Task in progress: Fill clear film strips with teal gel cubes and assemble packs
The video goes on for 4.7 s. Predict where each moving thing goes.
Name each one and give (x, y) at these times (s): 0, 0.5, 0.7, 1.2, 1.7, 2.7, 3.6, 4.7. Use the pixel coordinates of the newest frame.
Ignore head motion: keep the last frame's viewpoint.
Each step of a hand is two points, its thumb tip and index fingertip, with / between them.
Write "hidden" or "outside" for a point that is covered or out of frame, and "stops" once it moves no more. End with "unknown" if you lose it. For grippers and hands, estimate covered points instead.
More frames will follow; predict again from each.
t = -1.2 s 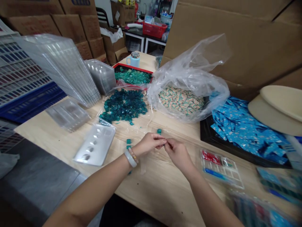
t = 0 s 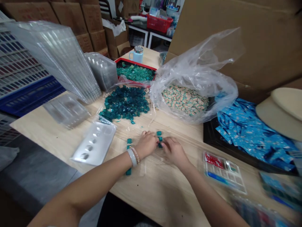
clear film strip with teal cubes: (159, 141) (166, 146) (167, 145) (167, 145) (167, 146) (168, 146) (164, 144) (164, 144)
left hand: (158, 143)/(158, 145) (163, 149)/(169, 146) (163, 149)/(168, 146) (164, 149)/(169, 146) (164, 149)/(168, 145) (170, 157)/(168, 160) (141, 106)/(142, 107) (165, 120)/(164, 125)
right hand: (164, 146)/(162, 143) (176, 152)/(171, 147) (173, 157)/(166, 149) (174, 157)/(168, 156) (173, 157)/(166, 151) (176, 156)/(176, 157) (143, 63)/(141, 59) (180, 136)/(177, 133)

